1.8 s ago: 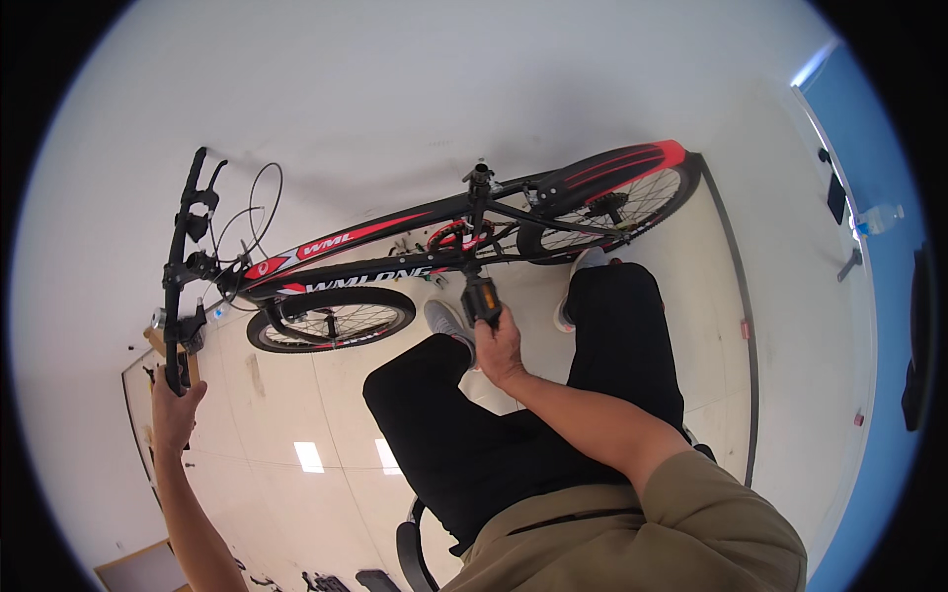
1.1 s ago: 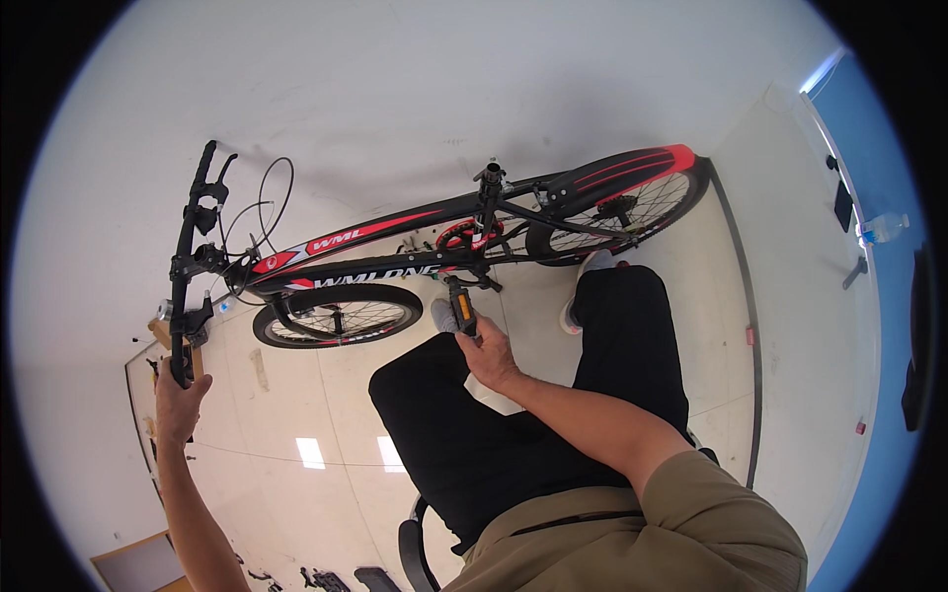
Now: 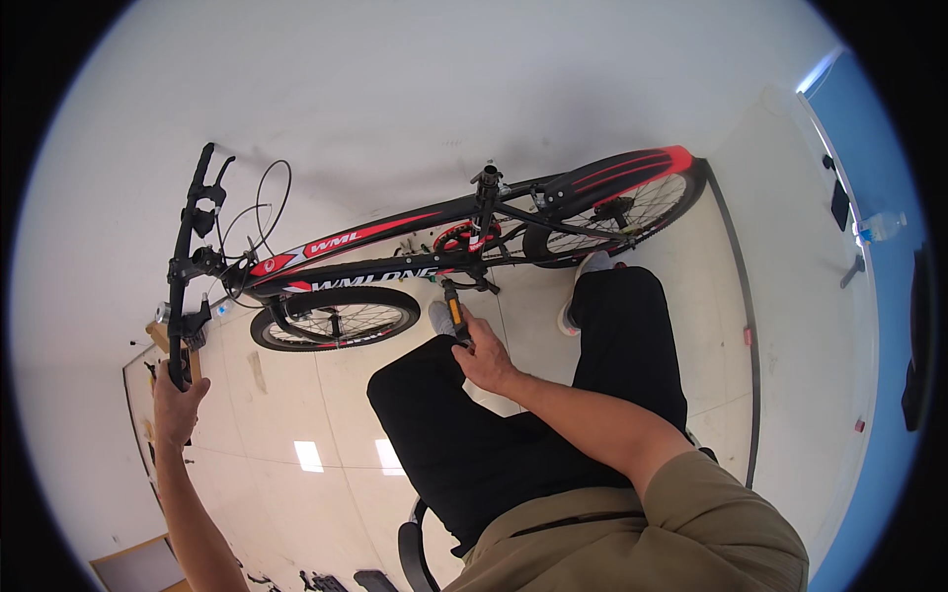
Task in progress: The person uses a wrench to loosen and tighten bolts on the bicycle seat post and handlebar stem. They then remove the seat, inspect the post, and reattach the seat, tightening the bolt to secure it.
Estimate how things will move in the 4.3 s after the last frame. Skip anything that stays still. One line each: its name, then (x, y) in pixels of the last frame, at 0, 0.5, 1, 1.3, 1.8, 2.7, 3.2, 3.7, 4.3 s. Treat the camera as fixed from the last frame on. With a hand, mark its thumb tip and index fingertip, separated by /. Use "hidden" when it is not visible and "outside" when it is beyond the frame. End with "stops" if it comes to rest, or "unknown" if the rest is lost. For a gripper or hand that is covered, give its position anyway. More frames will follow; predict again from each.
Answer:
black and red bicycle: (412, 249) (406, 247) (408, 248) (409, 248) (403, 250) (363, 270) (364, 265) (382, 251) (398, 246)
left hand: (202, 382)/(184, 378) (201, 383)/(183, 380) (202, 383)/(184, 376) (202, 381)/(184, 376) (202, 390)/(180, 371) (203, 375)/(183, 362) (208, 376)/(181, 360) (201, 370)/(177, 355) (196, 372)/(179, 364)
right hand: (456, 348)/(463, 304) (450, 329)/(456, 310) (450, 332)/(460, 313) (449, 346)/(453, 317) (452, 344)/(465, 306) (473, 338)/(475, 294) (470, 344)/(474, 298) (481, 360)/(473, 321) (483, 360)/(473, 339)

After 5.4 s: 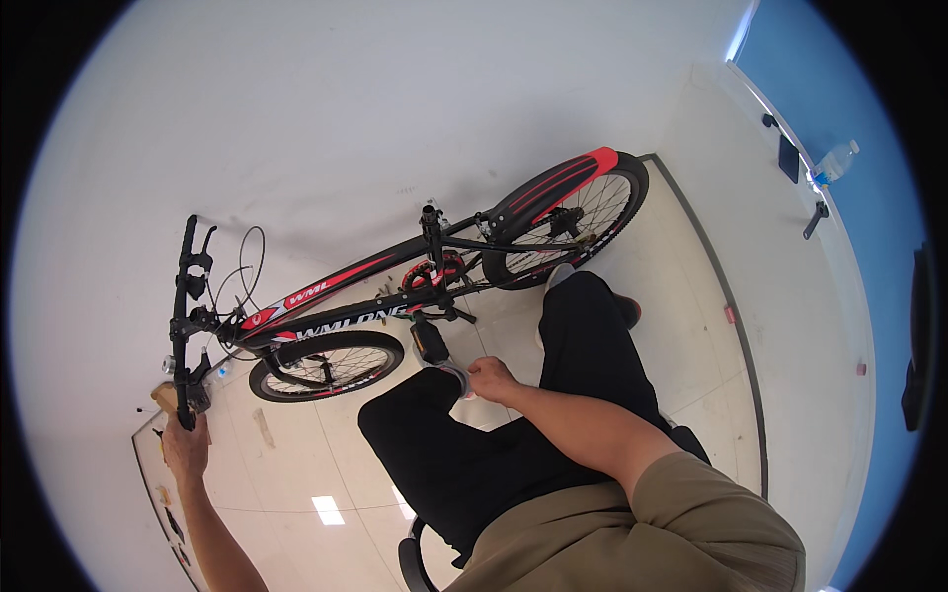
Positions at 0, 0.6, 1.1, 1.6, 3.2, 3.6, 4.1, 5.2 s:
black and red bicycle: (367, 287) (369, 288) (378, 284) (365, 295) (327, 311) (351, 292) (387, 335) (420, 428)
left hand: (198, 416)/(186, 421) (198, 417)/(184, 420) (191, 410)/(174, 403) (191, 420)/(174, 415) (206, 414)/(186, 409) (207, 428)/(191, 419) (202, 467)/(192, 466) (188, 516)/(177, 507)
right hand: (473, 377)/(468, 372) (475, 376)/(469, 373) (465, 383)/(463, 380) (461, 380)/(456, 378) (501, 377)/(500, 368) (500, 376)/(498, 374) (509, 378)/(510, 379) (462, 308)/(455, 292)

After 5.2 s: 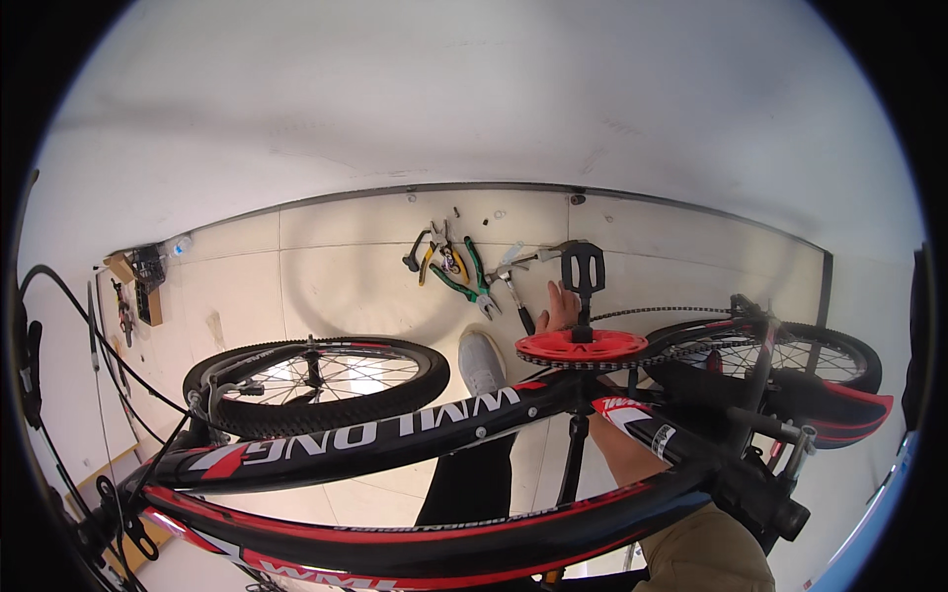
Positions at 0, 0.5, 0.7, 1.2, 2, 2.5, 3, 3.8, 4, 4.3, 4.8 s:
black and red bicycle: (437, 474) (427, 473) (432, 476) (452, 435) (480, 416) (442, 365) (438, 325) (419, 321) stops
gray-handled screwdriver: (551, 253) (549, 262) (554, 273) (587, 326) (663, 475) (814, 484) (831, 433) (841, 427) (838, 428) (836, 430) (831, 415)
left hand: outside outside outside outside/(151, 590) (150, 565)/(109, 538) (140, 546)/(113, 529) (142, 554)/(111, 534) stops
right hand: (547, 306)/(551, 283) (555, 286)/(554, 257) (570, 293)/(574, 269) (578, 357)/(591, 347) (683, 438)/(678, 436) (832, 464)/(829, 445) (853, 397)/(854, 368) (853, 400)/(857, 364) (850, 400)/(862, 364) (844, 391)/(868, 361) (842, 379)/(861, 348)

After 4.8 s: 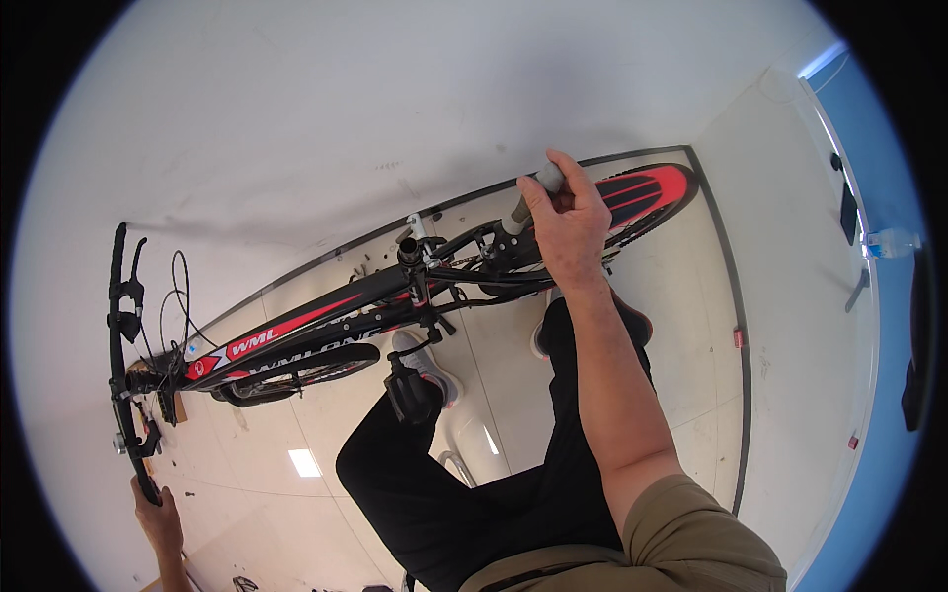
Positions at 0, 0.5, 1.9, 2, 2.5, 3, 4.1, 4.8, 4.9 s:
black and red bicycle: (344, 312) (346, 310) (308, 338) (316, 311) (362, 311) stops
left hand: (161, 493)/(146, 479) (160, 492)/(145, 477) (174, 483)/(156, 471) (162, 478)/(141, 455) (160, 492)/(138, 471) stops
right hand: (522, 183)/(547, 157) (523, 181)/(549, 161) (552, 161)/(572, 142) (557, 163)/(575, 147) (526, 172)/(549, 155) (526, 168)/(550, 149) (524, 170)/(544, 152) (535, 170)/(557, 162) (534, 171)/(555, 163)

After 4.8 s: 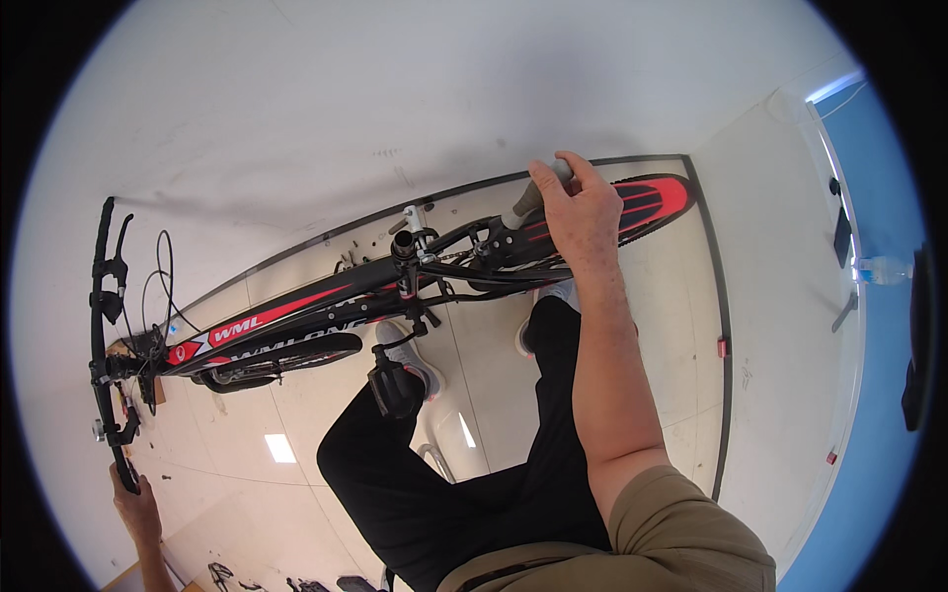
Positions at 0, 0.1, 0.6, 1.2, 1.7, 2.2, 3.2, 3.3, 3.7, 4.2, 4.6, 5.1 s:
right hand: (539, 168)/(560, 162) (537, 169)/(558, 163) (542, 174)/(561, 163) (538, 175)/(563, 163) (540, 173)/(562, 162) (541, 173)/(560, 160) (535, 172)/(551, 165) (536, 173)/(550, 165) (526, 169)/(538, 152) (540, 171)/(553, 159) (540, 174)/(543, 155) (545, 171)/(558, 160)

